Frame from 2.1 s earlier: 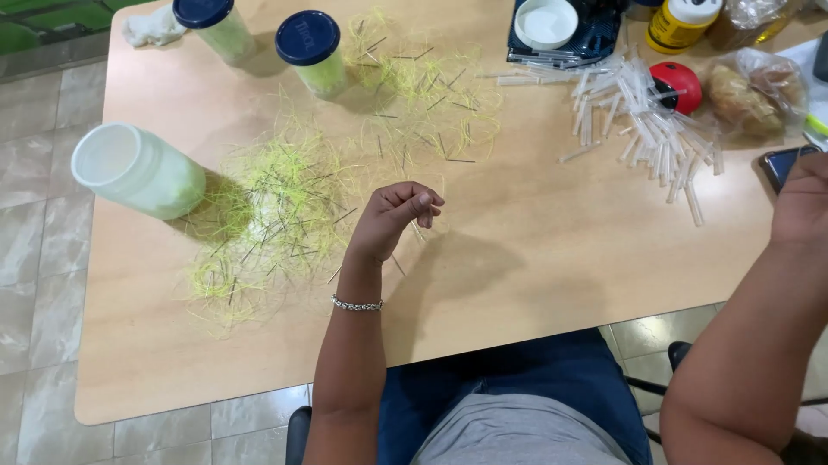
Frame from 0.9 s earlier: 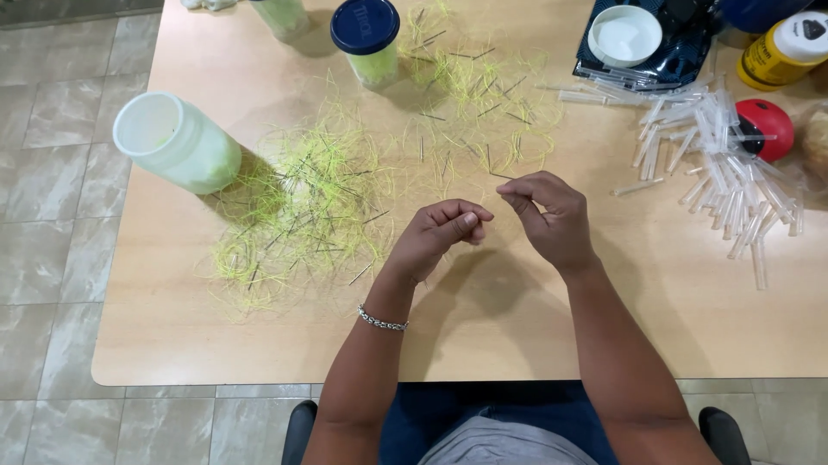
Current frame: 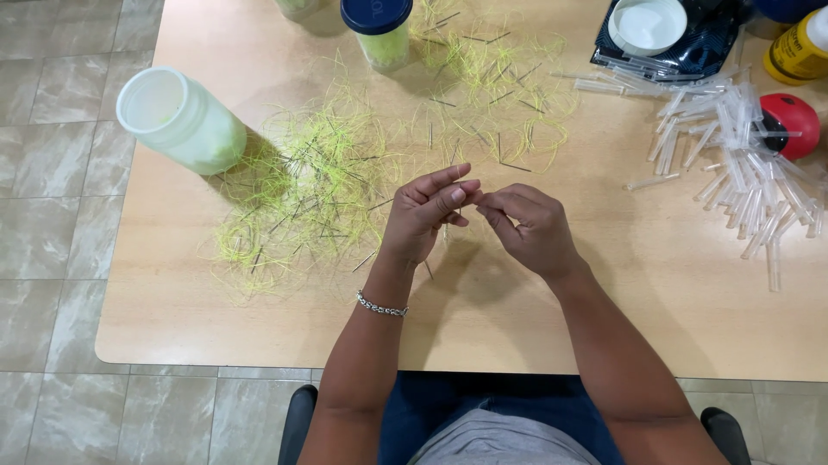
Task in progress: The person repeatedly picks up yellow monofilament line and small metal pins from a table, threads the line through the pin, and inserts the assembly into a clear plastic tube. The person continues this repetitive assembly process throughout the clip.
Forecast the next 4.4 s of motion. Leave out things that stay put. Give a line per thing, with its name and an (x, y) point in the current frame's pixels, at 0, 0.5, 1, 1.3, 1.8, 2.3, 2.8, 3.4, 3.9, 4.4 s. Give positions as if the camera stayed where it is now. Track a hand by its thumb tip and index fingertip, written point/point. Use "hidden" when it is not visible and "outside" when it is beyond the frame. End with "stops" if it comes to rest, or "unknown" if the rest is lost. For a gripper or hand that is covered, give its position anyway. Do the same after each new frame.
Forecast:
yellow line with metal pin: (468, 198) (489, 192) (446, 166) (436, 173) (494, 202) (503, 211) (483, 201) (475, 184) (456, 169) (464, 190)
left hand: (463, 194)/(465, 167) (480, 200)/(487, 188) (437, 169)/(446, 159) (434, 172)/(426, 147) (488, 217)/(492, 193) (491, 236)/(503, 209) (480, 219)/(485, 182) (463, 190)/(477, 173) (453, 186)/(453, 162) (468, 200)/(466, 169)
right hand: (482, 202)/(479, 202) (496, 195)/(494, 195) (757, 136)/(761, 145) (819, 152)/(817, 147) (502, 191)/(494, 183) (507, 191)/(505, 191) (497, 195)/(498, 193) (509, 207)/(500, 213) (815, 179)/(826, 148) (548, 171)/(574, 144)

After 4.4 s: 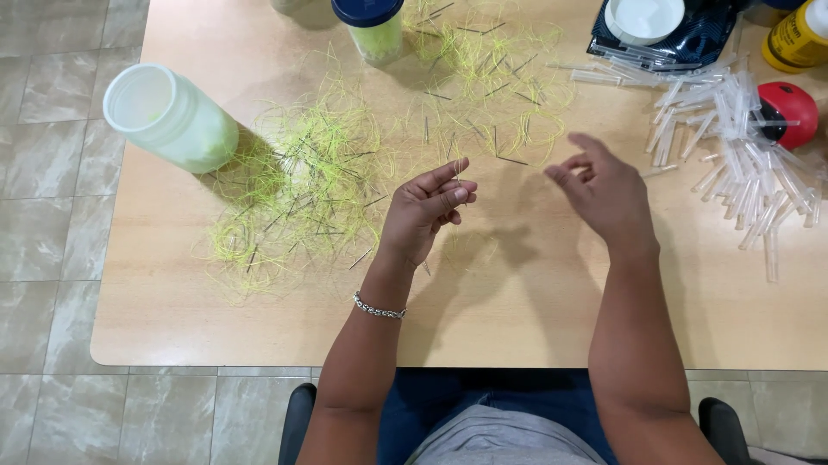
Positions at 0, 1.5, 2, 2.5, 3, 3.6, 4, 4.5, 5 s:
yellow line with metal pin: (461, 185) (464, 188) (445, 163) (482, 199) (497, 210) (441, 176) (469, 174) (473, 169) (507, 229)
left hand: (465, 194)/(462, 163) (467, 192)/(458, 160) (434, 173)/(445, 154) (485, 213)/(487, 182) (489, 233)/(500, 203) (447, 182)/(438, 148) (472, 195)/(471, 165) (460, 189)/(474, 166) (504, 247)/(511, 212)
right hand: (546, 164)/(571, 136) (489, 225)/(474, 230) (811, 187)/(821, 200) (509, 183)/(504, 170) (503, 189)/(497, 189) (481, 240)/(472, 240) (503, 245)/(494, 247) (771, 194)/(773, 191) (532, 216)/(525, 203)

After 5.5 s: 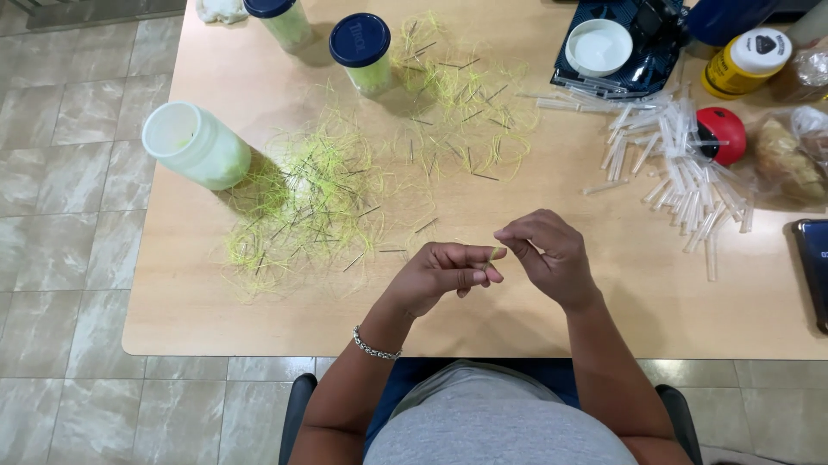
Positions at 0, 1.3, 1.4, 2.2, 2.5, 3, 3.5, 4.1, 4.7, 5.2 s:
yellow line with metal pin: (493, 256) (479, 241) (480, 251) (478, 257) (477, 256) (469, 247) (475, 251) (475, 253) (468, 251) (466, 250)
left hand: (484, 277)/(498, 252) (480, 259)/(487, 233) (478, 270)/(488, 246) (473, 269)/(483, 252) (469, 267)/(481, 255) (467, 256)/(472, 238) (467, 255)/(471, 243) (470, 258)/(470, 245) (464, 256)/(462, 235) (467, 258)/(459, 234)
right hand: (502, 237)/(499, 239) (505, 232)/(492, 223) (490, 233)/(479, 228) (501, 243)/(499, 227) (487, 252)/(485, 247) (482, 256)/(478, 252) (484, 258)/(487, 250) (479, 260)/(484, 246) (505, 246)/(507, 238) (504, 247)/(499, 219)

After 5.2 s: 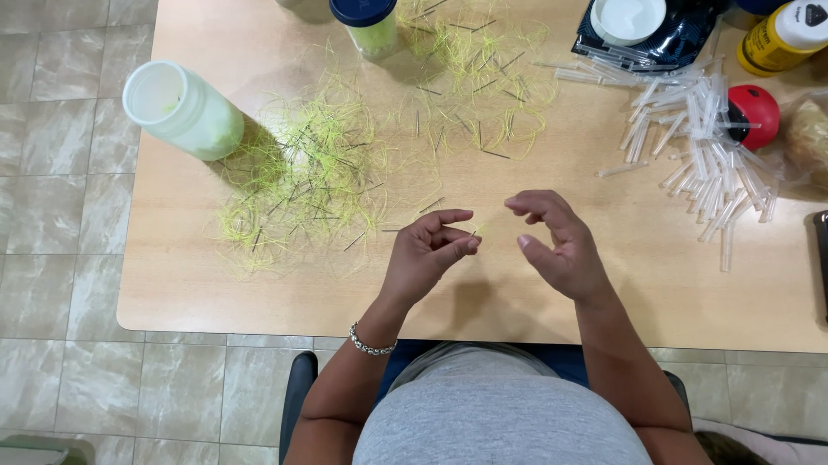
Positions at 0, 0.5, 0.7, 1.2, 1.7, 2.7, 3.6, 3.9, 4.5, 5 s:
yellow line with metal pin: (475, 234) (480, 247) (481, 245) (488, 250) (477, 235) (491, 229) (477, 250) (483, 240) (480, 235) (476, 237)
left hand: (476, 243)/(468, 217) (477, 255)/(476, 217) (481, 255)/(481, 227) (484, 266)/(498, 260) (476, 248)/(488, 234) (479, 240)/(491, 231) (482, 253)/(483, 252) (486, 245)/(484, 236) (483, 238)/(477, 228) (478, 242)/(472, 230)
right hand: (517, 234)/(512, 204) (485, 242)/(482, 242) (492, 234)/(490, 239) (495, 241)/(487, 241) (489, 238)/(486, 233) (489, 244)/(491, 241) (488, 249)/(480, 247) (492, 238)/(487, 232) (481, 248)/(478, 229) (484, 240)/(483, 239)

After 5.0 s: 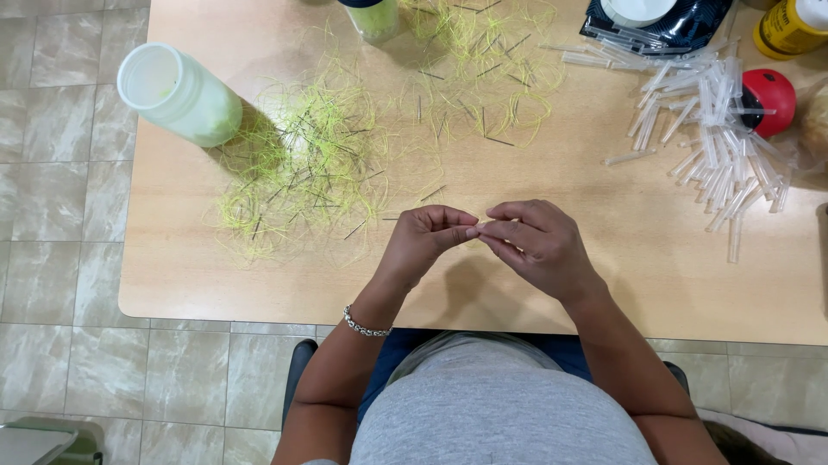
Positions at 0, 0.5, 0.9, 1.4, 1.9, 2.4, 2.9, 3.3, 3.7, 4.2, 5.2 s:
yellow line with metal pin: (477, 227) (477, 234) (481, 235) (484, 230) (484, 229) (492, 232) (486, 237) (491, 257) (515, 262) (596, 220) (575, 219)
clear plastic tube: (630, 155) (630, 155) (630, 155) (630, 155) (630, 155) (630, 155) (630, 155) (630, 155) (630, 155) (630, 155) (527, 196)
left hand: (479, 232)/(473, 220) (486, 243)/(480, 228) (485, 243)/(480, 227) (484, 234)/(479, 221) (484, 240)/(480, 220) (497, 229)/(489, 216) (489, 236)/(487, 223) (492, 267)/(491, 242) (508, 268)/(510, 249) (591, 222)/(587, 208) (529, 201)/(530, 193)
right hand: (486, 230)/(484, 230) (485, 232)/(487, 240) (489, 230)/(490, 238) (495, 224)/(493, 234) (494, 227)/(492, 236) (474, 247)/(470, 200) (483, 244)/(479, 221) (490, 263)/(488, 255) (516, 270)/(516, 266) (602, 217)/(603, 216) (585, 217)/(586, 220)

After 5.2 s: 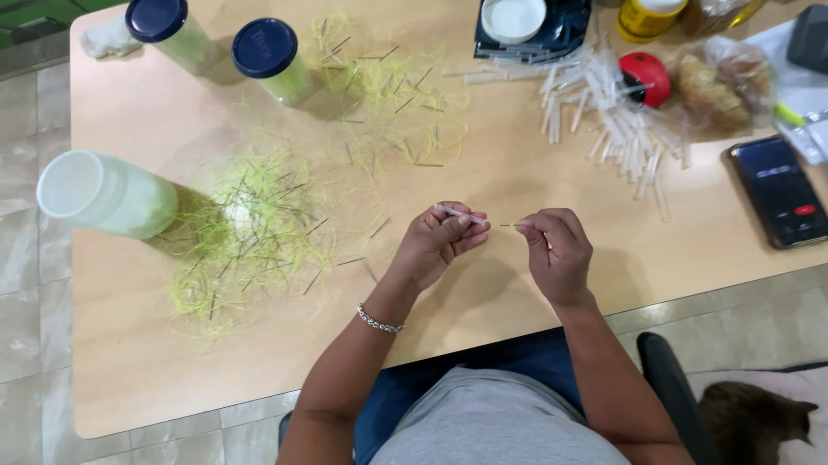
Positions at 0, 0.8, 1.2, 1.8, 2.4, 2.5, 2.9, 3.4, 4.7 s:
yellow line with metal pin: (512, 225) (483, 243) (483, 242) (470, 245) (469, 244) (469, 244) (472, 246) (471, 247) (474, 256)
clear plastic tube: (462, 214) (451, 234) (451, 236) (449, 243) (450, 244) (450, 245) (452, 247) (454, 248) (461, 255)
left hand: (467, 218)/(467, 211) (457, 236)/(457, 226) (460, 241)/(461, 230) (465, 249)/(465, 237) (463, 250)/(464, 239) (463, 251)/(463, 240) (465, 251)/(465, 242) (467, 251)/(469, 243) (468, 265)/(471, 255)
right hand: (520, 220)/(522, 223) (495, 239)/(497, 241) (492, 239)/(494, 239) (474, 241)/(478, 243) (478, 240)/(476, 239) (476, 241)/(476, 238) (479, 243)/(480, 242) (477, 249)/(477, 243) (475, 262)/(470, 252)

